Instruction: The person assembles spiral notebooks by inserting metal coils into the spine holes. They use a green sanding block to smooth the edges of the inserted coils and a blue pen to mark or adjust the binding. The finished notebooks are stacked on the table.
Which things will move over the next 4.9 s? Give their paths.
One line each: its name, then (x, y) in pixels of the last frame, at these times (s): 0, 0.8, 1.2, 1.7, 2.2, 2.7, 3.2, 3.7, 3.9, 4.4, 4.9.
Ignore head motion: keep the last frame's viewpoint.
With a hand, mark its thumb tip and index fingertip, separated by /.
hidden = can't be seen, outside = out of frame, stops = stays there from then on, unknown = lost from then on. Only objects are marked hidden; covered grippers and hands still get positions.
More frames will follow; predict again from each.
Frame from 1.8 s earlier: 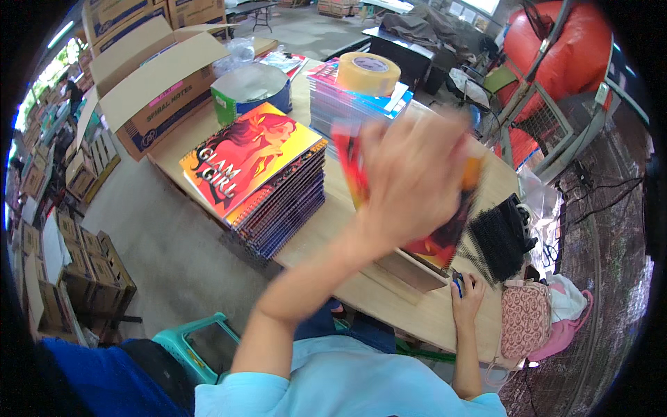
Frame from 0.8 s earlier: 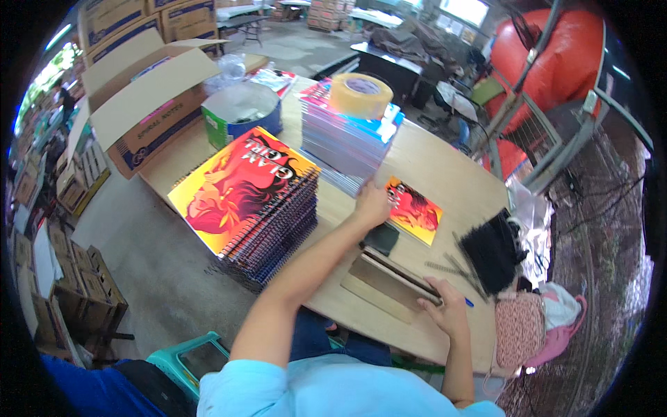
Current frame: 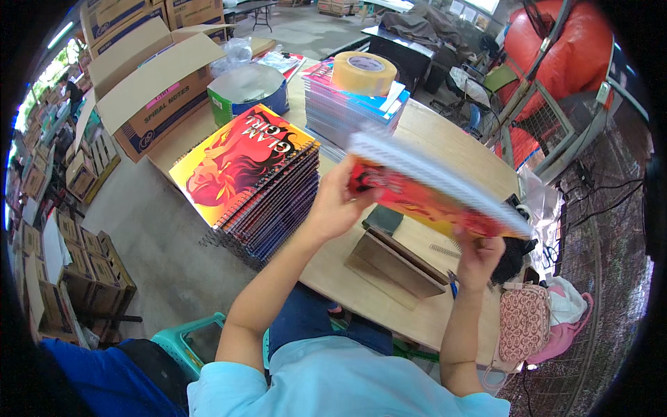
red and yellow Glam Girl notebook: (432, 196) (421, 247) (419, 239) (418, 250) (416, 252) (400, 247) (401, 247) (399, 248) (398, 247) (403, 250) (404, 248)
dark green sanding block: (385, 219) (385, 219) (385, 219) (385, 219) (385, 219) (385, 219) (385, 219) (385, 219) (385, 219) (383, 216) (472, 267)
black spiral binding coil: hidden hidden hidden hidden (451, 256) (481, 262) (474, 281) (480, 291) (459, 283) (472, 302) (477, 300)
left hand: (380, 194)/(376, 163) (277, 282)/(271, 276) (145, 403)/(139, 408) (309, 306)/(279, 268) (393, 233)/(368, 204) (444, 280)/(446, 272) (446, 278)/(450, 272) (444, 279)/(451, 269) (444, 281)/(452, 268) (451, 291)/(455, 276) (435, 269)/(438, 263)
right hand: (451, 228)/(465, 212) (442, 269)/(451, 258) (439, 259)/(453, 247) (447, 277)/(464, 255) (453, 259)/(460, 249) (470, 260)/(470, 243) (462, 279)/(463, 271) (454, 283)/(456, 272) (449, 284)/(453, 266) (385, 234)/(381, 211) (472, 277)/(452, 264)

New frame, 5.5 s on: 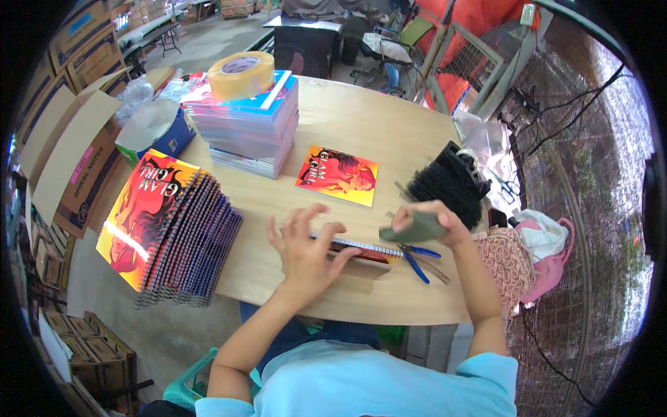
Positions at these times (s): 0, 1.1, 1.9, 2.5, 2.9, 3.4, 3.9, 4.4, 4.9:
red and yellow Glam Girl notebook: (349, 250) (355, 245) (348, 247) (344, 244) (347, 244) (360, 250) (138, 191) (140, 213) (140, 213)
red and yellow Glam Girl notebook: (338, 174) (338, 174) (338, 174) (338, 174) (338, 174) (338, 174) (338, 174) (342, 172) (347, 160)
dark green sanding block: (413, 228) (342, 223) (316, 215) (342, 188) (342, 188) (342, 188) (342, 188) (342, 188) (364, 177)
blue-handled cutting pliers: (415, 259) (415, 259) (415, 259) (422, 217) (286, 188) (391, 206) (397, 251) (406, 252) (406, 252)
black spiral binding coil: (419, 262) (392, 249) (354, 242) (352, 241) (353, 242) (357, 247) hidden hidden hidden
left hand: (354, 248)/(338, 233) (339, 244)/(319, 210) (302, 237)/(276, 196) (305, 231)/(295, 207) (306, 232)/(293, 201) (328, 245)/(334, 220) (87, 177)/(89, 171) (304, 176)/(300, 170) (316, 156)/(313, 149)
right hand: (417, 237)/(389, 233) (356, 232)/(341, 217) (325, 209)/(316, 211) (415, 225)/(419, 202) (317, 215)/(305, 205) (390, 215)/(394, 208) (400, 250)/(406, 236) (367, 204)/(368, 176) (354, 197)/(369, 166)

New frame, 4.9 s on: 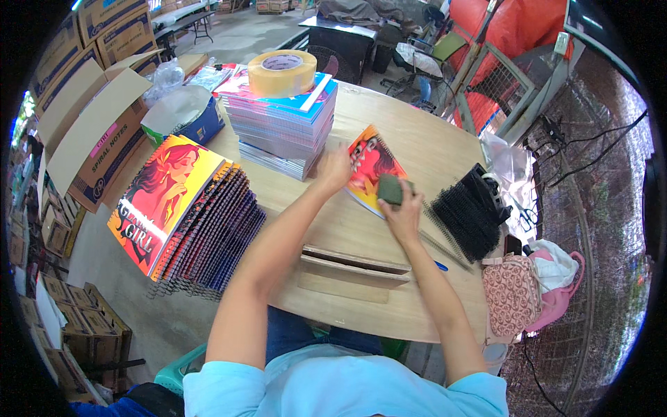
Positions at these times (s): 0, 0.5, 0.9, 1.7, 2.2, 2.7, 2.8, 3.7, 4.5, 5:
red and yellow Glam Girl notebook: (375, 170) (313, 226) (315, 237) (346, 259) (338, 253) (338, 251) (337, 251) (338, 250) (340, 251) (342, 257)
dark green sanding block: (391, 190) (394, 189) (394, 189) (394, 189) (394, 189) (394, 189) (394, 189) (394, 189) (393, 188) (400, 210)
black spiral binding coil: (444, 250) (444, 250) (444, 250) (447, 250) (446, 254) (434, 269) (433, 270) (431, 292) (432, 274) (426, 280)
left hand: (345, 163)/(342, 155) (268, 234)/(263, 217) (271, 238)/(266, 224) (315, 239)/(288, 213) (390, 271)/(400, 262) (394, 270)/(399, 264) (394, 269)/(399, 263) (394, 266)/(397, 260) (406, 273)/(406, 265) (406, 281)/(404, 275)
right hand: (378, 208)/(396, 179) (363, 237)/(365, 222) (359, 248)/(357, 240) (430, 248)/(435, 232) (431, 249)/(427, 240) (417, 268)/(417, 261) (418, 268)/(418, 262) (410, 273)/(411, 265) (397, 189)/(404, 172) (400, 203)/(419, 178)

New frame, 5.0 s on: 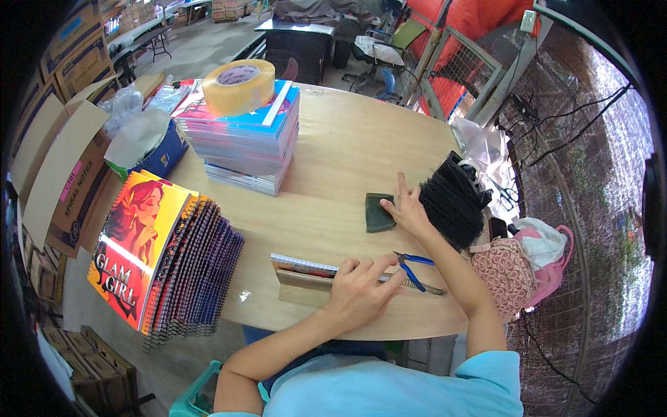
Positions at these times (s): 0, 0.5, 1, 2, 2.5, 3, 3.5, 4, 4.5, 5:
red and yellow Glam Girl notebook: (329, 271) (329, 268) (335, 270) (348, 268) (350, 270) (353, 270) (358, 274) (360, 276) (356, 267) (356, 272)
dark green sanding block: (380, 212) (386, 218) (419, 260) (394, 251) (418, 246) (389, 266) (384, 250) (359, 257) (340, 245) (313, 241)
black spiral binding coil: (419, 286) (415, 290) (415, 293) (407, 276) (408, 279) (403, 276) (396, 276) (387, 275) (369, 266) (363, 268)
left hand: (398, 287)/(395, 281) (382, 283)/(378, 273) (365, 281)/(366, 257) (346, 269)/(314, 253) (355, 272)/(322, 257) (359, 271)/(322, 254) (338, 267)/(318, 251) (330, 266)/(314, 249) (311, 259)/(296, 240) (313, 264)/(296, 238)
right hand: (380, 203)/(396, 175) (400, 231)/(381, 220) (426, 258)/(391, 254) (419, 246)/(385, 248) (423, 243)/(403, 244) (412, 262)/(384, 256) (389, 253)/(371, 251) (376, 256)/(359, 241) (361, 238)/(340, 236) (360, 236)/(355, 213)

